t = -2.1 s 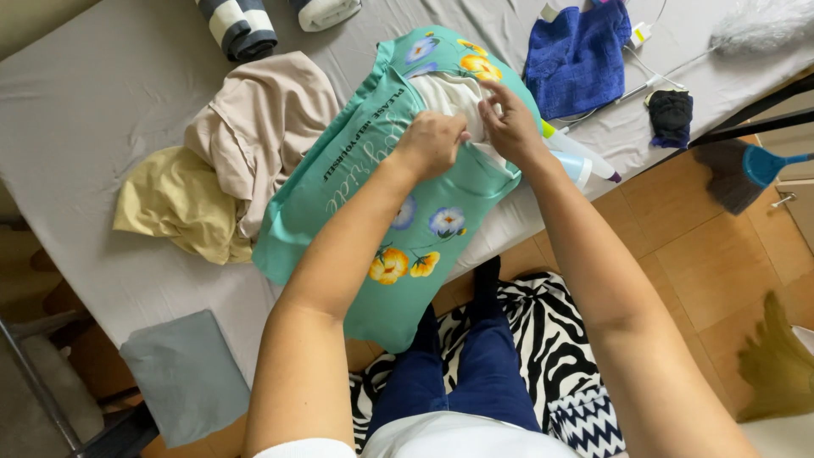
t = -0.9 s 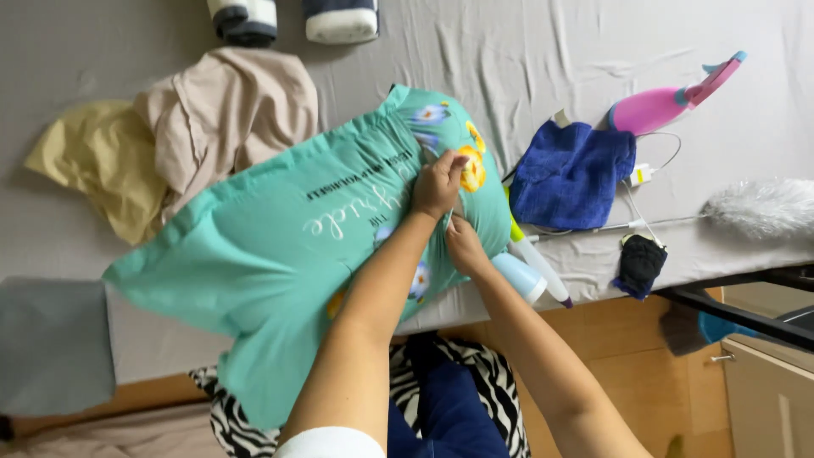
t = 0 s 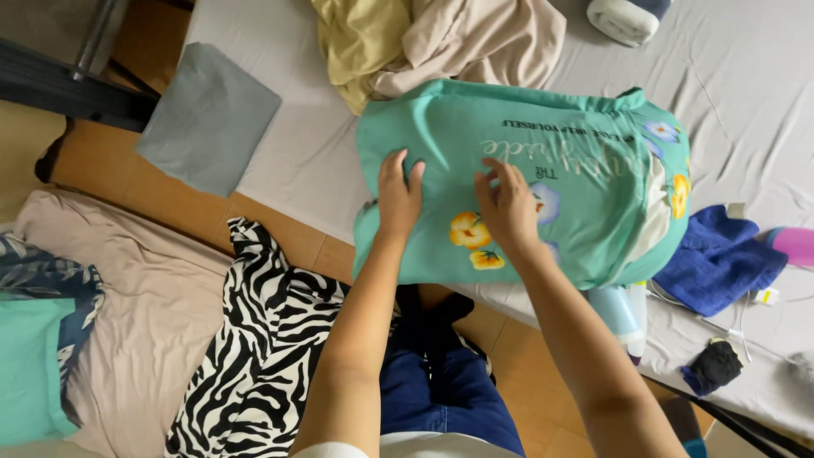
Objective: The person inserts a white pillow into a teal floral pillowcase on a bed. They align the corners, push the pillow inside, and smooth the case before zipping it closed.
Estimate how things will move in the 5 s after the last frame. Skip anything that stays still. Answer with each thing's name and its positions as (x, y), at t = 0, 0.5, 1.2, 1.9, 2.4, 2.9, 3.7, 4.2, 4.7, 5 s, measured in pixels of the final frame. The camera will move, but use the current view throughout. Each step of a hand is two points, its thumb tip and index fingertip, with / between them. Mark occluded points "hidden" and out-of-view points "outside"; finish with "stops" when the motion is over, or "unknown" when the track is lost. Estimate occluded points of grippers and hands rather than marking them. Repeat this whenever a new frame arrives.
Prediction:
teal floral pillowcase: (521, 184) (528, 195) (539, 198) (532, 205) (504, 187) (489, 161) (486, 167) (502, 158) (492, 152) (493, 143)
white pillow: (654, 210) (670, 224) (668, 227) hidden hidden hidden hidden hidden hidden hidden
left hand: (420, 164)/(405, 149) (445, 107)/(438, 105) (431, 93)/(433, 96) (524, 46)/(523, 32) (405, 125)/(410, 121) (350, 132)/(346, 140) (362, 130)/(360, 132) (430, 133)/(427, 126) (395, 111)/(380, 111) (399, 104)/(400, 101)
right hand: (480, 177)/(485, 162) (468, 160)/(493, 133) (461, 114)/(474, 88) (586, 66)/(587, 61) (483, 156)/(485, 151) (436, 157)/(445, 148) (425, 150)/(407, 116) (442, 149)/(422, 125) (447, 169)/(427, 137) (446, 181)/(425, 153)

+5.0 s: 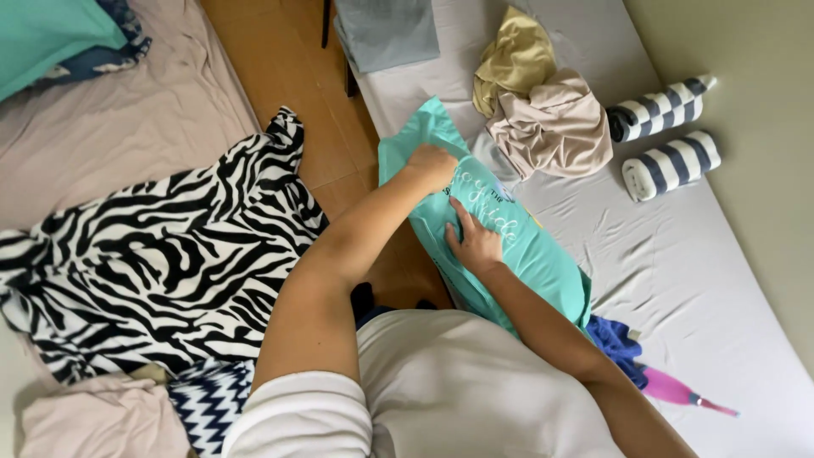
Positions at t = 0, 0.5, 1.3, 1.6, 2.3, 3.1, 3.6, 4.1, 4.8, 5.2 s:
teal floral pillowcase: (486, 229) (484, 232) (490, 240) (491, 234) (492, 238) (496, 220) (495, 210) (491, 211) (488, 195) (496, 191)
left hand: (445, 168)/(443, 169) (453, 180)/(448, 179) (493, 193)/(490, 193) (493, 185)/(492, 184) (460, 186)/(459, 179) (485, 185)/(486, 175) (503, 186)/(499, 183) (499, 183)/(497, 175) (455, 173)/(454, 171) (487, 183)/(476, 173)
right hand: (449, 226)/(454, 197) (440, 228)/(445, 201) (443, 225)/(469, 206) (452, 228)/(472, 204) (462, 219)/(477, 200) (481, 202)/(486, 180) (479, 191)/(496, 164) (488, 181)/(504, 156) (504, 153)/(502, 146) (502, 152)/(502, 143)

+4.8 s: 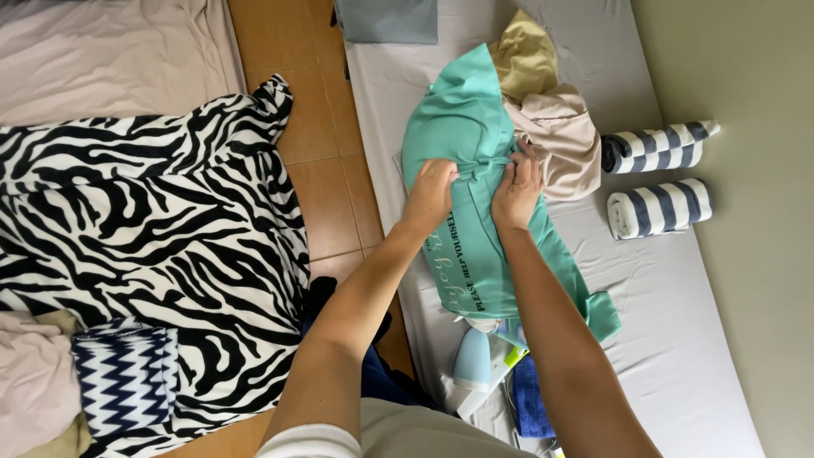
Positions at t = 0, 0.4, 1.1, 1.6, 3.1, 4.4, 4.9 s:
teal floral pillowcase: (483, 204) (493, 202) (503, 208) (506, 201) (485, 258) (446, 265) (456, 260)
left hand: (455, 174)/(455, 171) (485, 191)/(477, 179) (496, 191)/(506, 183) (512, 202)/(528, 182) (476, 174)/(471, 159) (435, 178)/(436, 169) (453, 185)/(455, 183)
right hand: (510, 164)/(509, 157) (508, 164)/(510, 154) (533, 172)/(533, 173) (553, 141)/(549, 142) (467, 220)/(469, 221) (424, 218)/(426, 224) (428, 219)/(431, 220)

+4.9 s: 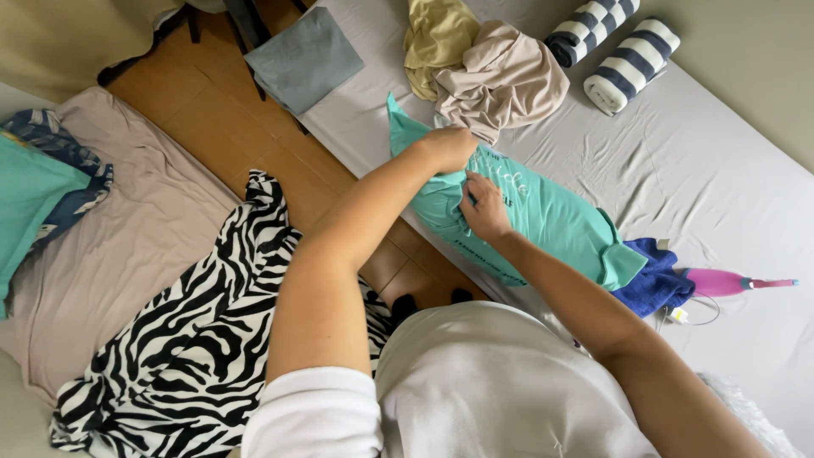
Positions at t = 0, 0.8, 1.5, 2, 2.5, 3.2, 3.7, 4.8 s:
teal floral pillowcase: (509, 210) (497, 195) (476, 170) (482, 175) (461, 182) (455, 191) (448, 174) (443, 182)
left hand: (460, 157)/(460, 155) (473, 204)/(465, 178) (498, 195)/(502, 176) (506, 194)/(511, 184) (519, 192)/(519, 196) (536, 211)/(538, 214) (509, 207)/(507, 202) (393, 110)/(382, 104)
right hand: (462, 196)/(466, 195) (507, 178)/(516, 174) (541, 191)/(546, 185) (564, 210)/(585, 170) (553, 259)/(580, 194) (551, 255)/(570, 199) (465, 182)/(493, 183) (451, 167)/(466, 178)

